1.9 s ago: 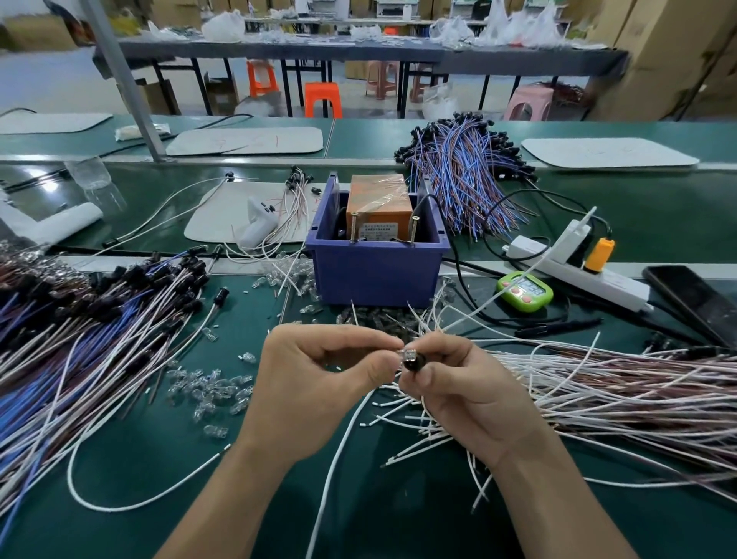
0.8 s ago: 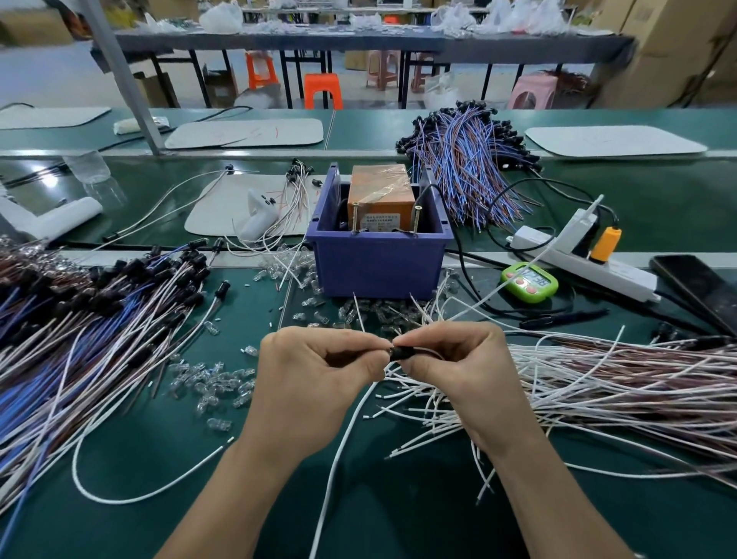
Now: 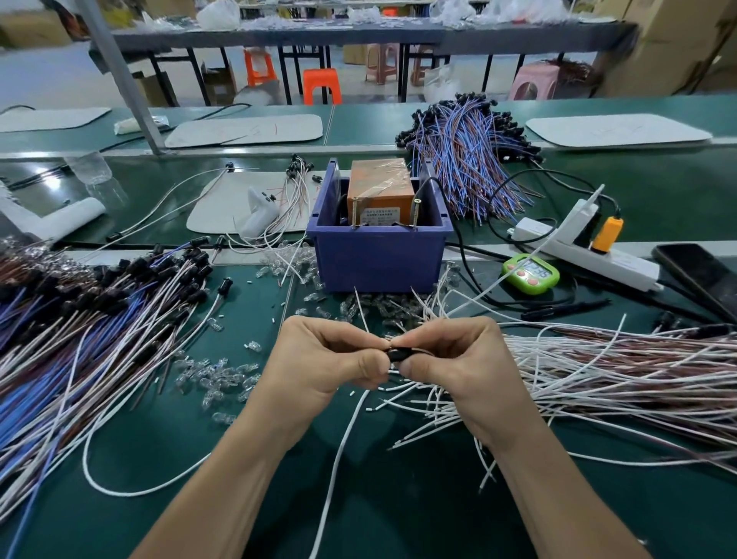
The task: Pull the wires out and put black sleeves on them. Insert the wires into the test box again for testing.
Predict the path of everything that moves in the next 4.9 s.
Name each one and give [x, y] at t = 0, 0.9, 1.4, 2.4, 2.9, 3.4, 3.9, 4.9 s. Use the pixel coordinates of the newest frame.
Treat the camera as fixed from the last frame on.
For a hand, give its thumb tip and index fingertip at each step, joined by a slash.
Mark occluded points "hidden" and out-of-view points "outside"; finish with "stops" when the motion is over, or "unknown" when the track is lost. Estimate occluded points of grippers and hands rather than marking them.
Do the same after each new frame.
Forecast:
white and brown wire pair with black bulb socket: [403, 354] [416, 336] [395, 347] [489, 234] [464, 303] [413, 340] [400, 326] [410, 414]
left hand: [401, 374]/[390, 351] [423, 374]/[408, 322] [386, 334]/[392, 328] [405, 252]/[425, 241] [386, 284]/[393, 285] [392, 341]/[406, 323] [249, 305]/[259, 291] [318, 321]/[339, 293]
right hand: [396, 367]/[390, 342] [424, 346]/[402, 327] [392, 365]/[390, 347] [606, 188]/[595, 177] [567, 306]/[573, 301] [398, 346]/[374, 300] [415, 349]/[404, 343] [466, 347]/[461, 353]

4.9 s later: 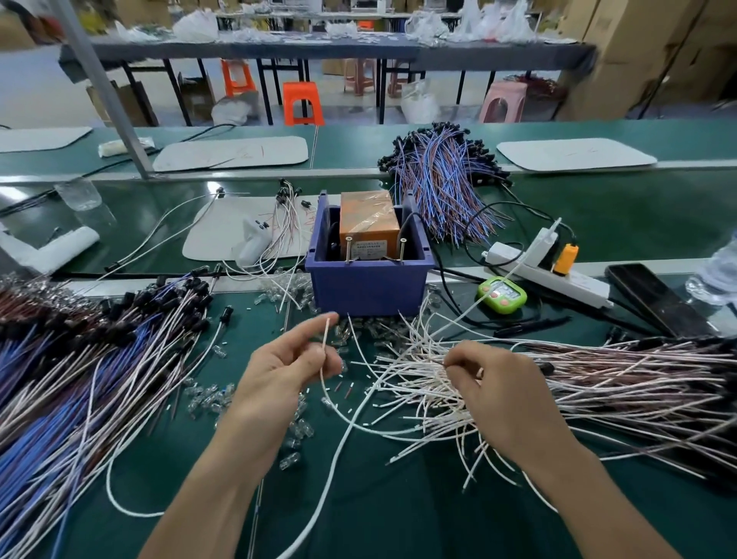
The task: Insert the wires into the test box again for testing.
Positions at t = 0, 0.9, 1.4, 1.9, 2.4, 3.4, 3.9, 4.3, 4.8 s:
white and brown wire pair with black bulb socket: [403, 429] [407, 388] [409, 383] [405, 367] [410, 361] [422, 342] stops
left hand: [321, 350]/[339, 325] [319, 333]/[318, 337] [317, 359]/[322, 342] [318, 325]/[320, 331] [320, 321]/[325, 312] [326, 292]/[332, 284] [333, 313]/[332, 308] [327, 311]/[325, 313] [330, 314]/[330, 317]
right hand: [449, 367]/[445, 373] [443, 289]/[442, 290] [434, 281]/[434, 279] [455, 282]/[458, 283] [448, 289]/[450, 297] [473, 270]/[479, 276] [506, 275]/[505, 275] [468, 273]/[468, 279] [456, 279]/[453, 281]

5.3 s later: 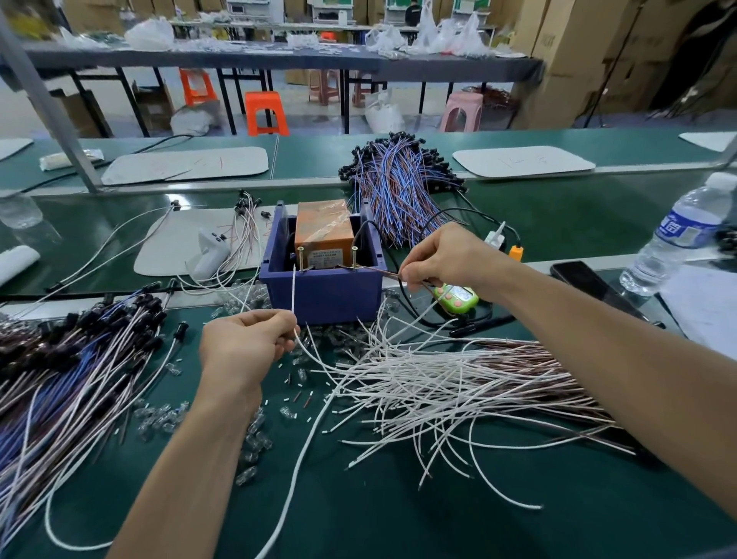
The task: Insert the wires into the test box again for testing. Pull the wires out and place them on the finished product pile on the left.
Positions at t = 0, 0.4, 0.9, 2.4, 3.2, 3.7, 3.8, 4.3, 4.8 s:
white and brown wire pair with black bulb socket: [386, 343] [389, 346] [387, 347] [385, 347] [237, 360] [143, 243] [161, 231] [226, 215] [232, 237]
left hand: [293, 321]/[294, 324] [295, 321]/[296, 321] [295, 323]/[295, 324] [298, 318]/[299, 317] [75, 337]/[66, 336] [139, 233]/[140, 244] [157, 218]/[154, 223] [215, 221]/[219, 223] [181, 220]/[190, 232]
right hand: [407, 279]/[403, 280] [409, 279]/[405, 280] [412, 277]/[409, 278] [401, 288]/[397, 289] [275, 342]/[267, 363] [145, 217]/[124, 234] [161, 205]/[138, 218] [231, 155]/[224, 163] [237, 198]/[232, 211]

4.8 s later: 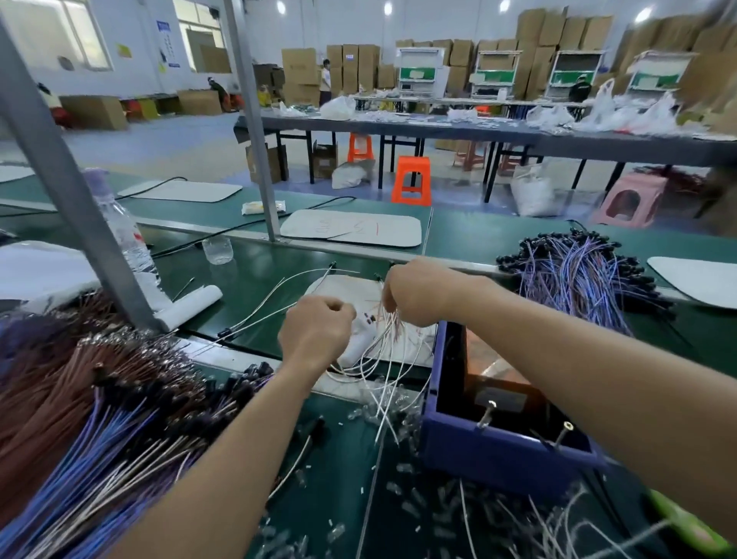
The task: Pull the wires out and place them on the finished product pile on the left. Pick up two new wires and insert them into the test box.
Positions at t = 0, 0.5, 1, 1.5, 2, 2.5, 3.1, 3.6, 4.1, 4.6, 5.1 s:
white and brown wire pair with black bulb socket: hidden hidden [248, 467] [244, 459] [276, 454] outside outside outside outside outside outside
left hand: [347, 308]/[352, 322] [218, 440]/[223, 438] [239, 489]/[236, 465] [232, 481]/[233, 452] [228, 484]/[233, 468] [516, 546]/outside outside [384, 550]/[392, 541] [325, 492]/[339, 497] [331, 487]/[321, 451] [415, 544]/[414, 542]
right hand: [410, 300]/[398, 308] [292, 445]/[274, 443] [294, 430]/[283, 442] [293, 443]/[271, 448] [374, 406]/[360, 432] outside outside outside outside outside outside

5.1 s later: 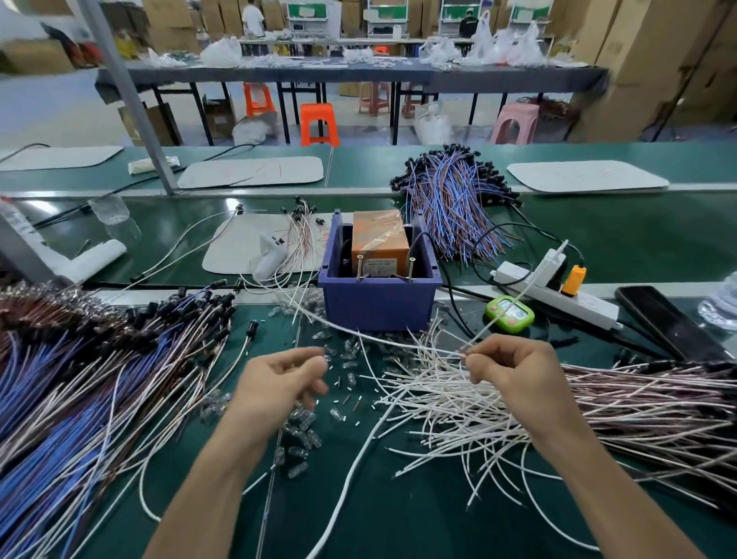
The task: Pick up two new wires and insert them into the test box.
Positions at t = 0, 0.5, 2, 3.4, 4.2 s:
white and brown wire pair with black bulb socket: [443, 352] [440, 371] [431, 337] [438, 322] [438, 324]
left hand: [323, 361]/[323, 363] [296, 323]/[309, 334] [319, 286]/[320, 294] stops
right hand: [465, 361]/[462, 366] [460, 358]/[454, 350] [453, 290]/[452, 288] [456, 277]/[450, 274] [439, 279]/[442, 277]

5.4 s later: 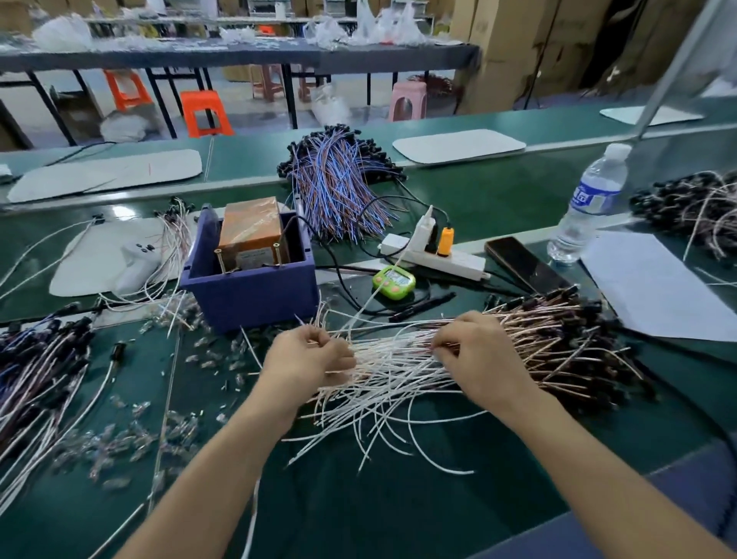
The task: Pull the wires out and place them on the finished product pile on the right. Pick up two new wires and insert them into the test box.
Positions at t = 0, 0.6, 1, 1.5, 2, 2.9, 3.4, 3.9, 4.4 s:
white and brown wire pair with black bulb socket: [394, 347] [418, 342] hidden hidden hidden hidden hidden hidden hidden
white and brown wire pair with black bulb socket: hidden hidden hidden hidden hidden [13, 405] outside [96, 343] [237, 318]
left hand: [344, 347]/[335, 349] [401, 403]/[375, 405] [384, 376]/[380, 376] [369, 353]/[364, 356] [202, 348]/[194, 343] [5, 435]/outside outside [15, 393]/outside [196, 331]/[197, 319]
right hand: [437, 350]/[432, 350] [437, 337]/[443, 319] [399, 342]/[405, 317] [402, 333]/[407, 327] [259, 338]/[249, 345] [75, 359]/[64, 377] [102, 281]/[66, 303] [186, 282]/[151, 306] [319, 293]/[298, 297]

